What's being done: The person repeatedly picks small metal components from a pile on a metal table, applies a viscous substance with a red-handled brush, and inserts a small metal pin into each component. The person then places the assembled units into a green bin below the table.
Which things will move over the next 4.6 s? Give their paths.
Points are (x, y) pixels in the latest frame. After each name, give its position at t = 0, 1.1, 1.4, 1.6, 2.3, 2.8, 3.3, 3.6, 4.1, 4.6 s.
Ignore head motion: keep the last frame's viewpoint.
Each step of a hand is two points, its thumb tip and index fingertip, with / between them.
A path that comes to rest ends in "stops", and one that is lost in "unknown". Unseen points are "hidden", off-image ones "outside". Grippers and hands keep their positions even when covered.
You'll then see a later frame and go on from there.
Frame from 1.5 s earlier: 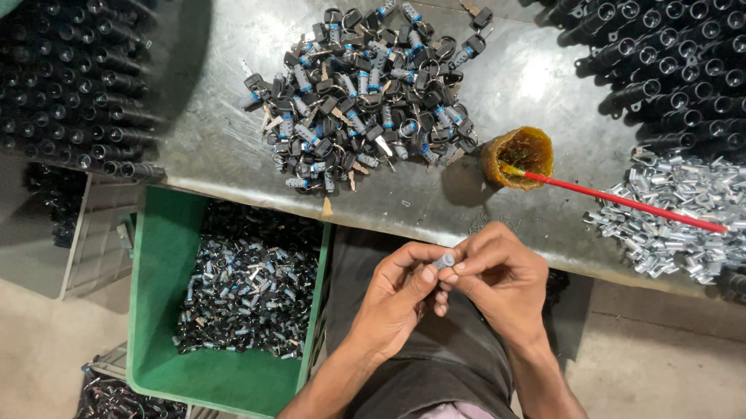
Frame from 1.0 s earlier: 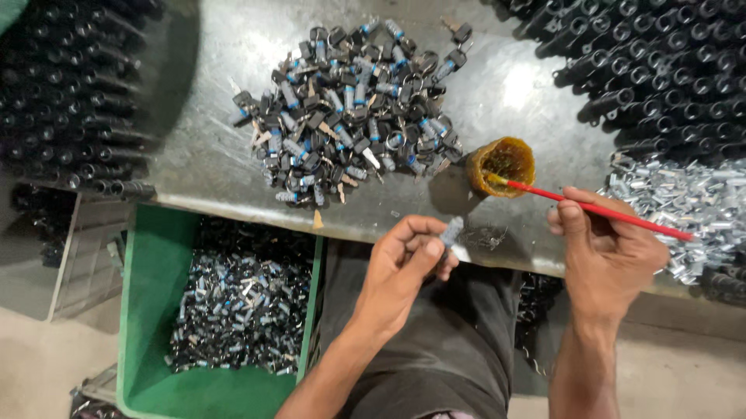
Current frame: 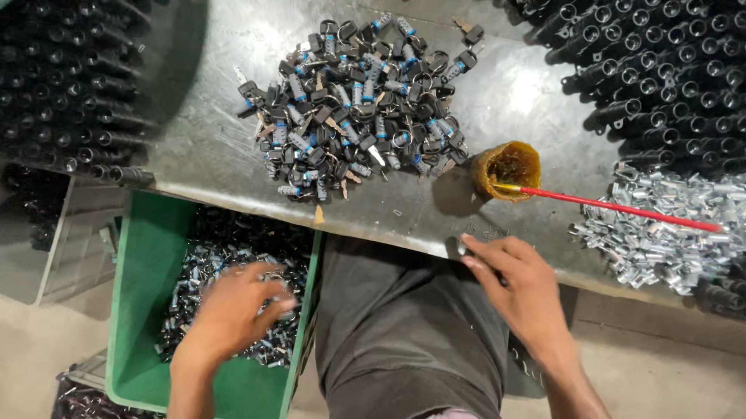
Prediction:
red-handled brush: (606, 206) (606, 206) (606, 206) (606, 206) (606, 206) (606, 206) (614, 237) (625, 242) (609, 221) (609, 221)
lock cylinder with key: hidden (418, 264) (431, 254) (433, 253) (442, 250) (451, 236) (468, 200) (472, 206) hidden hidden
left hand: (305, 291)/(310, 285) (445, 272)/(446, 278) (445, 261)/(436, 273) (448, 231)/(437, 227) (431, 257)/(442, 249) (437, 250)/(444, 236) (452, 206)/(462, 201) (454, 217)/(462, 213) (327, 254)/(322, 235) (398, 155)/(399, 146)
right hand: (469, 263)/(467, 237) (453, 280)/(462, 273) (453, 279)/(456, 271) (458, 260)/(469, 260) (453, 261)/(460, 254) (561, 220)/(592, 195) (604, 227)/(602, 223) (608, 222)/(607, 221) (446, 259)/(445, 231) (435, 257)/(434, 229)

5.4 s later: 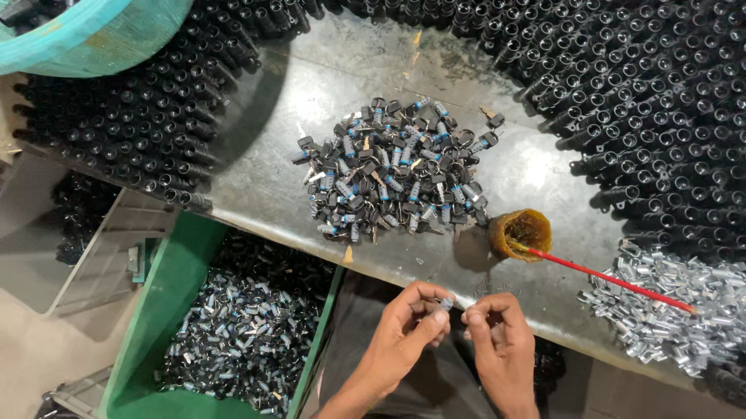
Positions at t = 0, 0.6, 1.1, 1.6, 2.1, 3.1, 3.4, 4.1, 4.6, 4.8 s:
red-handled brush: (604, 277) (604, 277) (604, 277) (604, 277) (619, 298) (598, 281) stops
lock cylinder with key: (444, 305) (457, 308) (463, 317) (470, 310) (475, 259) hidden hidden hidden hidden hidden
left hand: (443, 317)/(448, 306) (449, 319)/(456, 304) (456, 319)/(465, 312) (456, 317)/(465, 305) (460, 260)/(469, 262) (427, 221)/(425, 215) (426, 247)/(421, 239) (440, 312)/(451, 311) (429, 325)/(441, 311) (356, 336)/(345, 332)
right hand: (473, 317)/(476, 314) (464, 326)/(474, 322) (470, 330)/(479, 323) (529, 319)/(557, 291) (611, 304)/(604, 299) (437, 278)/(443, 256) (446, 315)/(442, 291) (462, 328)/(470, 324) (466, 335)/(479, 334) (477, 337)/(483, 336)

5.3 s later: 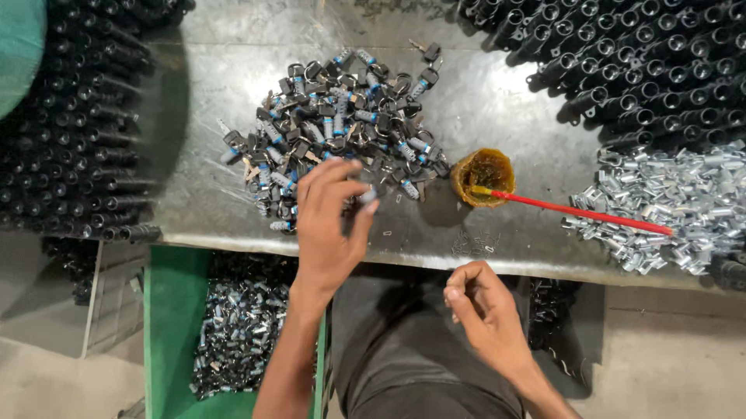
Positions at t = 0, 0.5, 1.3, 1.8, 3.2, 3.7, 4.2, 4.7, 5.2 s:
lock cylinder with key: (366, 197) (358, 236) (381, 274) (405, 276) (433, 234) hidden hidden hidden hidden
lock cylinder with key: (368, 237) (383, 262) (375, 208) (375, 208) (375, 208) (375, 208) (336, 242) (398, 274) (415, 252)
left hand: (371, 209)/(361, 195) (350, 245)/(359, 235) (380, 270)/(399, 251) (396, 281)/(410, 267) (412, 250)/(423, 237) (330, 283)/(326, 266) (343, 245)/(353, 235) (422, 278)/(423, 279) (418, 261)/(427, 237)
right hand: (450, 293)/(453, 290) (408, 296)/(413, 290) (414, 304)/(421, 297) (416, 291)/(422, 280) (566, 213)/(567, 203) (462, 261)/(460, 239) (429, 277)/(424, 253) (438, 288)/(442, 278) (445, 276)/(449, 269)

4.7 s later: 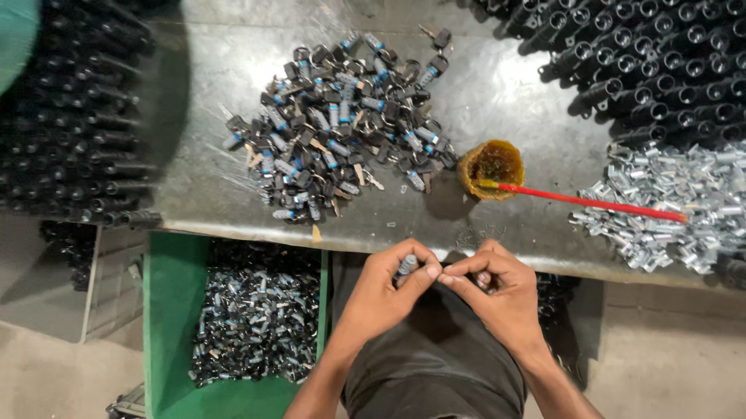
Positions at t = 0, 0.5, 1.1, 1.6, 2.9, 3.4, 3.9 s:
lock cylinder with key: (407, 265) (425, 243) (430, 258) (436, 265) (396, 264) hidden hidden
lock cylinder with key: (415, 180) (415, 180) (415, 180) (415, 180) (415, 180) (404, 199) (391, 220)
left hand: (432, 270)/(432, 271) (428, 252)/(438, 229) (426, 270)/(430, 249) (428, 272)/(439, 260) (387, 266)/(409, 244) (403, 203)/(418, 179) (390, 228)/(400, 224)
right hand: (446, 281)/(451, 271) (454, 269)/(459, 262) (447, 277)/(455, 271) (450, 279)/(455, 269) (528, 245)/(528, 228) (441, 257)/(449, 230) (454, 265)/(451, 254)

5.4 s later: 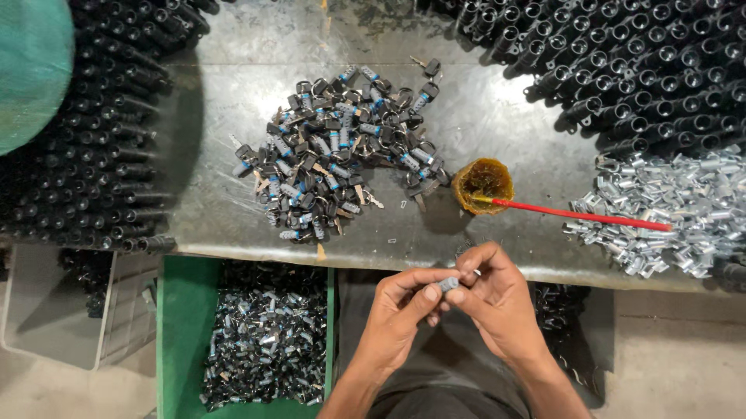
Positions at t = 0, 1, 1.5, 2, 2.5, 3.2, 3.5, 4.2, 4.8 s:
red-handled brush: (571, 214) (571, 214) (571, 214) (571, 214) (571, 214) (571, 214) (571, 214) (603, 228) (577, 190)
lock cylinder with key: (448, 284) (401, 259) hidden hidden hidden hidden hidden hidden hidden
lock cylinder with key: hidden hidden hidden hidden (422, 281) (435, 279) (436, 269) (456, 225) hidden
left hand: (439, 290)/(455, 279) (384, 266)/(405, 242) (419, 197)/(427, 176) (382, 220)/(388, 208) (411, 277)/(431, 267) (421, 283)/(436, 274) (425, 278)/(435, 265) (437, 234)/(450, 229) (372, 271)/(367, 264)
right hand: (457, 296)/(473, 271) (522, 251)/(522, 234) (421, 274)/(422, 249) (431, 289)/(428, 279) (449, 296)/(457, 289) (446, 292)/(451, 286) (513, 256)/(542, 214) (583, 217)/(582, 213) (465, 257)/(465, 239)

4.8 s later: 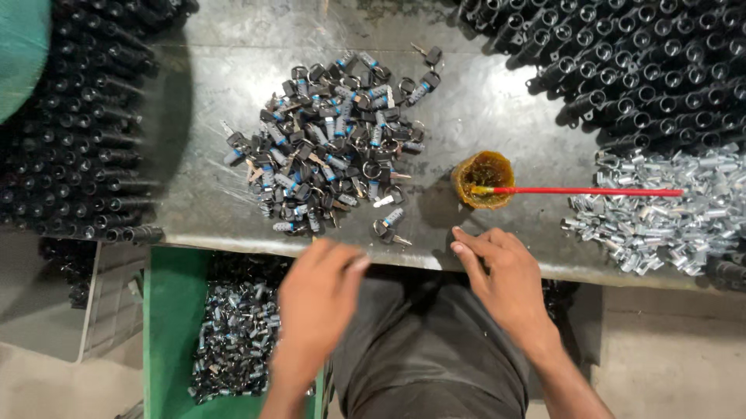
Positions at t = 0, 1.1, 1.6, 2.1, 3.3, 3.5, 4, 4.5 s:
red-handled brush: (577, 191) (577, 191) (577, 191) (577, 191) (577, 191) (577, 191) (577, 191) (615, 206)
lock cylinder with key: (392, 216) (431, 266) (437, 269) (433, 266) (440, 276) (441, 278) (433, 269) (445, 208)
left hand: (363, 263)/(358, 256) (424, 279)/(430, 266) (432, 279)/(438, 264) (423, 272)/(434, 260) (431, 278)/(442, 269) (432, 282)/(443, 273) (427, 275)/(434, 262) (431, 217)/(439, 213)
right hand: (458, 248)/(457, 230) (442, 280)/(446, 274) (445, 277)/(454, 272) (444, 278)/(454, 272) (455, 288)/(463, 277) (456, 288)/(466, 279) (518, 228)/(551, 190) (584, 198)/(584, 195)

